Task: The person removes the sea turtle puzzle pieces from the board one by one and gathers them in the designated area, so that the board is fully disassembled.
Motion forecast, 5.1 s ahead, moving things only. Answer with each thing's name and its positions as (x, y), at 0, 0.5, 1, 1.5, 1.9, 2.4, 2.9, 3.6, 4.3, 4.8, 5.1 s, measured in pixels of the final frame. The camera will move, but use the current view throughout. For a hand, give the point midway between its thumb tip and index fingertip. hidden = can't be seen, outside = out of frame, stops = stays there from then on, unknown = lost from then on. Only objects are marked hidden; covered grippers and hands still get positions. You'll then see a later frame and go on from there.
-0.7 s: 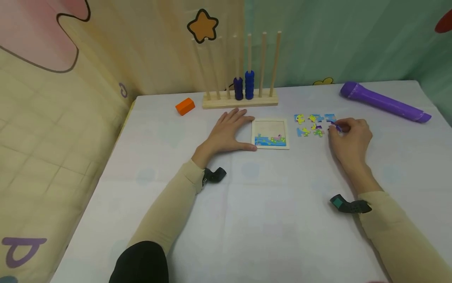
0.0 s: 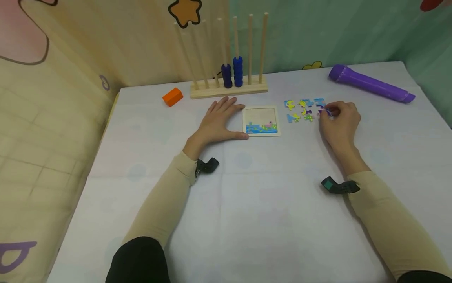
right hand: (325, 108) (327, 107) (289, 112) (254, 119) (251, 124) (249, 124) (252, 123) (250, 122) (254, 121) (251, 121) (253, 118)

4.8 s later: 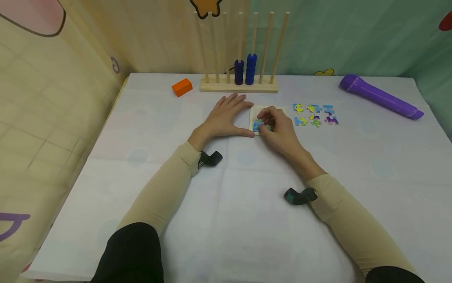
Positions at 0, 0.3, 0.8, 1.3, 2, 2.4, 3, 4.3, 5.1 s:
blue corner puzzle piece: (258, 126) (261, 125) (302, 135) (306, 135) stops
blue and green edge puzzle piece: (268, 129) (268, 129) (268, 129) (268, 129) (268, 129) (269, 128) (271, 129) (298, 129) (319, 135)
right hand: (260, 120) (262, 117) (304, 125) (305, 133) (285, 124) (266, 125) (263, 127) (295, 123) (323, 124)

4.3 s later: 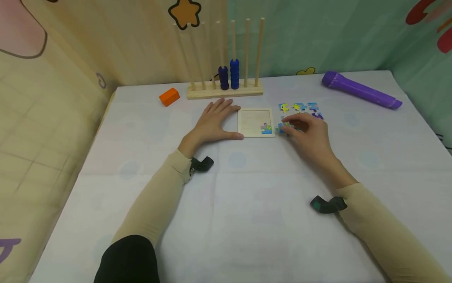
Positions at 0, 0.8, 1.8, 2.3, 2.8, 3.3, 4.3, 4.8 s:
blue and green edge puzzle piece: (283, 128) (304, 132) stops
blue, green and pink corner puzzle piece: (266, 129) (266, 129) (266, 129) (267, 129) (267, 128) (269, 127) (320, 130) (320, 131)
right hand: (280, 123) (307, 121) (262, 128) (263, 128) (263, 126) (268, 120) (322, 121) (323, 122)

